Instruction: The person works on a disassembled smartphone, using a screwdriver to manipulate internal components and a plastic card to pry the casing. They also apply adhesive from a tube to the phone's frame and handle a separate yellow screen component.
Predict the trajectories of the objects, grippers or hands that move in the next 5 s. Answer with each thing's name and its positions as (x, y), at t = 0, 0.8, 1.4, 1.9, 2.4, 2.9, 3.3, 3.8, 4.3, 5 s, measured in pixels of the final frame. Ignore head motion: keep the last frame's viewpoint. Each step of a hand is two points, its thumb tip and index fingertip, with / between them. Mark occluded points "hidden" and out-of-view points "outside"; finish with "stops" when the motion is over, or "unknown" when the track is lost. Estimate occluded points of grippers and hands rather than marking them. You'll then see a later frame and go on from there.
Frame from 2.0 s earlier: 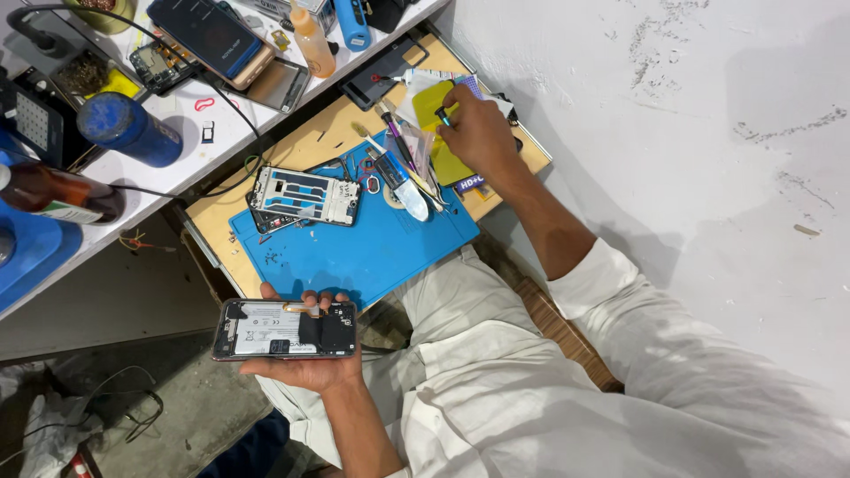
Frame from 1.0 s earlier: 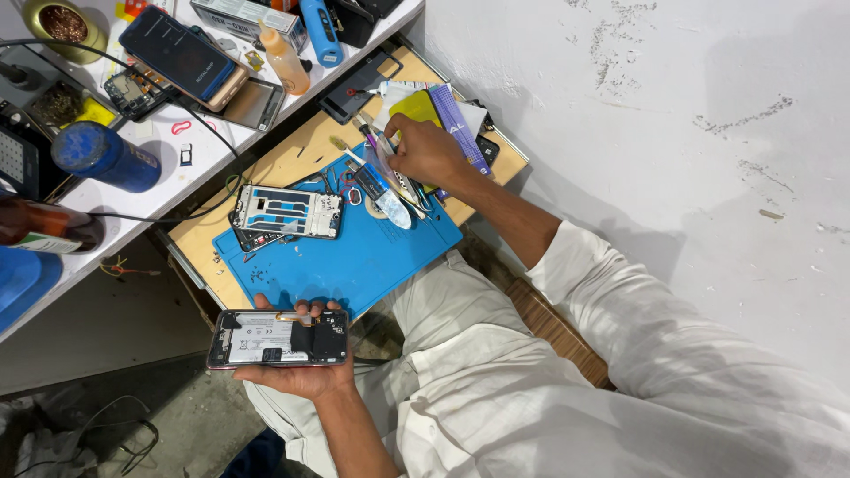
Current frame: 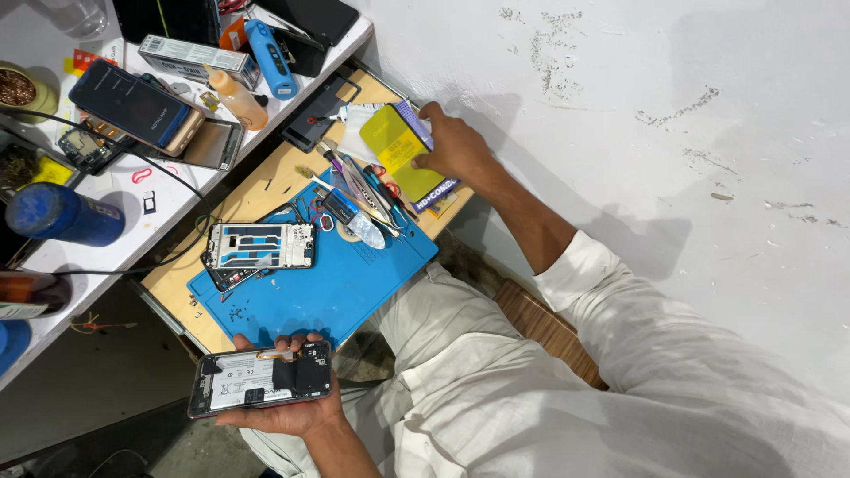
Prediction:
red smartphone with open back: (260, 378) (272, 347) (258, 364) (259, 363) (265, 363) (271, 361) (270, 360) (272, 357) (291, 348) (276, 365)
yellow screen protector with purple packet: (405, 154) (380, 174) stops
left hand: (218, 426)/(243, 346) (212, 400)/(252, 302) (190, 426)/(228, 305) (192, 427)/(235, 300) (201, 421)/(227, 314) (207, 410)/(221, 322) (209, 404)/(233, 312) (212, 403)/(249, 307) (236, 371)/(301, 291) (206, 404)/(228, 320)
right hand: (414, 168)/(423, 116) (354, 347)/(341, 323) (360, 338)/(350, 327) (359, 346)/(347, 324) (361, 395)/(315, 357) (359, 391)/(318, 358) (364, 414)/(317, 393) (356, 414)/(305, 403) (369, 403)/(301, 397) (335, 387)/(299, 374)

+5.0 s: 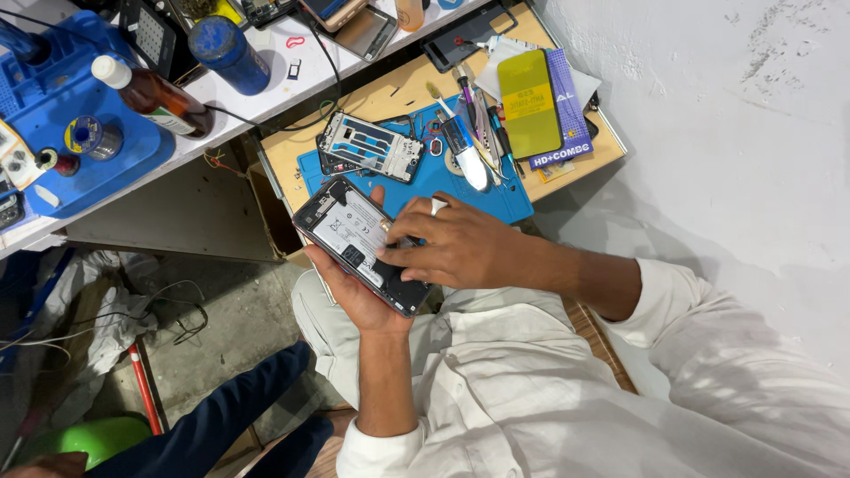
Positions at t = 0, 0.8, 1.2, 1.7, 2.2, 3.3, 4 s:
red smartphone with open back: (364, 247) (371, 264) (368, 271) (360, 268) (377, 262) (351, 271) (351, 265)
left hand: (302, 251)/(337, 192) (301, 279)/(365, 198) (297, 305)/(374, 204) (300, 298)/(355, 205) (321, 272)/(378, 207) (283, 299)/(340, 210) (273, 279)/(348, 194)
right hand: (409, 288)/(385, 262) (420, 309)/(418, 311) (427, 317)/(424, 321) (424, 362)/(412, 318) (434, 353)/(412, 306) (429, 354)/(408, 304) (415, 353)/(419, 293)

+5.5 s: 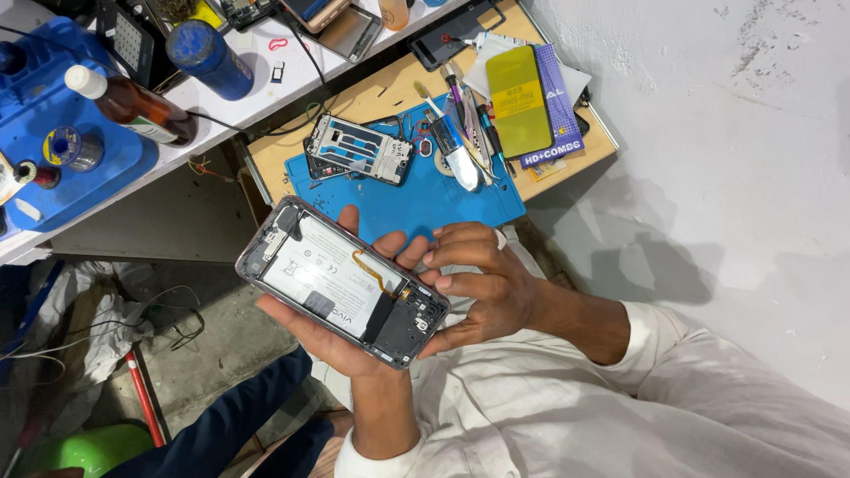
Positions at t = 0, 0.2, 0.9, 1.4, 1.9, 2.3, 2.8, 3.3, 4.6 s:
red smartphone with open back: (343, 281) (338, 283) (352, 264) (345, 276) (318, 284) (314, 302) (309, 309) (310, 291) (342, 246)
metal pry blade with blue-black handle: (454, 153) (454, 153) (454, 153) (454, 153) (454, 153) (473, 145) (491, 197) (602, 126) (581, 53)
left hand: (257, 307)/(350, 212) (256, 311)/(343, 215) (337, 270)/(328, 246) (328, 275)/(347, 256) (297, 292)/(306, 276) (300, 302)/(315, 283) (297, 309)/(305, 289) (302, 281)/(310, 262) (341, 233)/(339, 217)
right hand: (417, 359)/(442, 282) (417, 355)/(439, 278) (415, 312)/(414, 277) (411, 285)/(400, 268) (459, 188)/(478, 150) (472, 200)/(463, 179) (442, 230)/(432, 234) (550, 144)/(536, 154) (537, 133)/(553, 121)

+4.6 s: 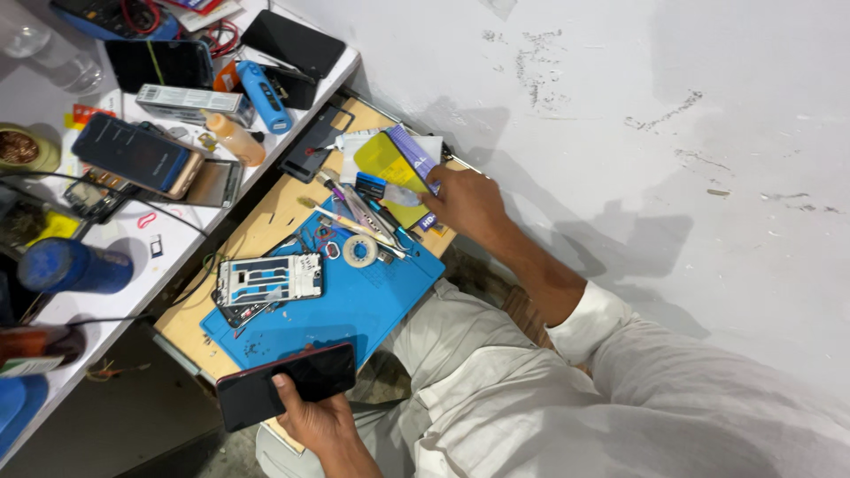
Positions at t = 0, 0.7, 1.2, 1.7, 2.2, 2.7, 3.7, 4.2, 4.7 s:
red smartphone with open back: (287, 385) (295, 376) (339, 414) (304, 405) (302, 378) (296, 371) (300, 370) (299, 366) (286, 383)
yellow screen protector with purple packet: (397, 177) (406, 171) (441, 231) (423, 127) (423, 159) (412, 67) (393, 185) (384, 202) (384, 202)
metal pry blade with blue-black handle: (388, 190) (451, 232) (451, 232) (451, 232) (451, 232) (451, 232) hidden hidden hidden
left hand: (279, 376)/(274, 355) (283, 372)/(279, 353) (324, 409)/(326, 388) (289, 400)/(291, 375) (294, 373)/(295, 353) (287, 369)/(286, 348) (289, 364)/(290, 344) (289, 362)/(287, 341) (276, 377)/(277, 357)
right hand: (423, 199)/(433, 182) (405, 171)/(424, 132) (440, 226)/(448, 203) (423, 121)/(428, 104) (418, 149)/(424, 132) (416, 57)/(405, 64) (393, 166)/(391, 153) (403, 163)/(409, 152) (387, 288)/(390, 276)

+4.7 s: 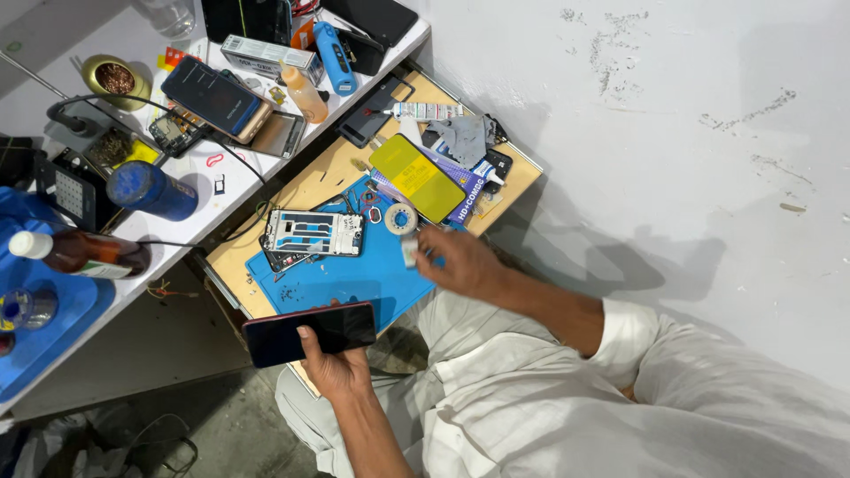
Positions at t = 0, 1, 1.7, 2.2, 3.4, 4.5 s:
red smartphone with open back: (309, 333) (299, 392) (301, 399) (309, 414) (330, 400) (317, 429)
thin white plastic card: (413, 248) (445, 314) (443, 330) (444, 383) (402, 338) (427, 368)
left hand: (302, 325)/(304, 309) (323, 390)/(293, 375) (326, 396)/(295, 381) (331, 401)/(305, 389) (348, 377)/(334, 364) (353, 419)/(335, 393)
right hand: (418, 257)/(422, 246) (409, 351)/(406, 335) (404, 363)/(401, 348) (389, 371)/(390, 367) (362, 362)/(366, 351) (371, 389)/(369, 375)

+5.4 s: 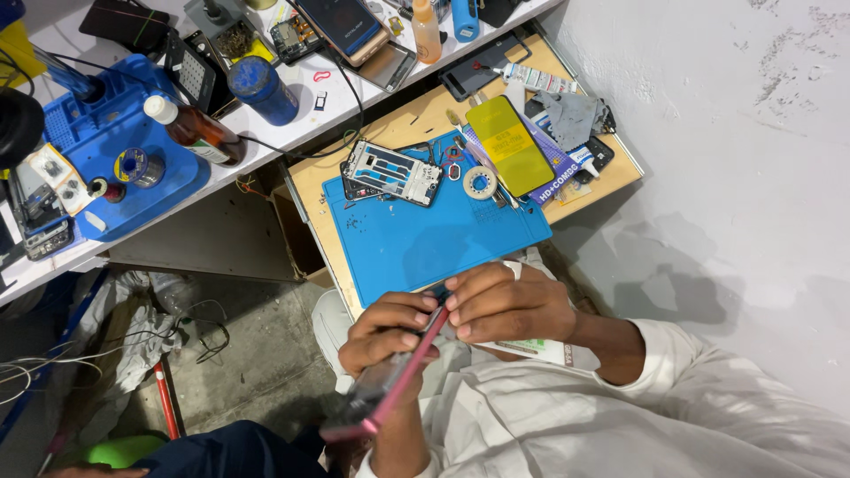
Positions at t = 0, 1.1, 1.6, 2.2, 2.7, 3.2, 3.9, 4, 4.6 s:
red smartphone with open back: (396, 370) (390, 326) (397, 312) (397, 326) (400, 309) (406, 321) (406, 330) (403, 333) (408, 340)
thin white plastic card: (518, 348) (469, 273) (475, 316) (476, 290) (518, 255) (487, 274) (489, 301) (495, 315) (497, 332)
left hand: (438, 358)/(417, 339) (402, 321)/(393, 291) (377, 321)/(383, 289) (382, 337)/(392, 301) (327, 320)/(342, 292) (381, 324)/(382, 292) (405, 326)/(405, 299) (409, 326)/(407, 299) (417, 325)/(407, 302)
right hand: (449, 332)/(461, 332) (422, 302)/(432, 291) (418, 303)/(427, 299) (422, 316)/(433, 301) (457, 277)/(460, 260) (435, 304)/(434, 286) (430, 310)/(437, 299) (427, 315)/(436, 306) (425, 316)/(432, 310)

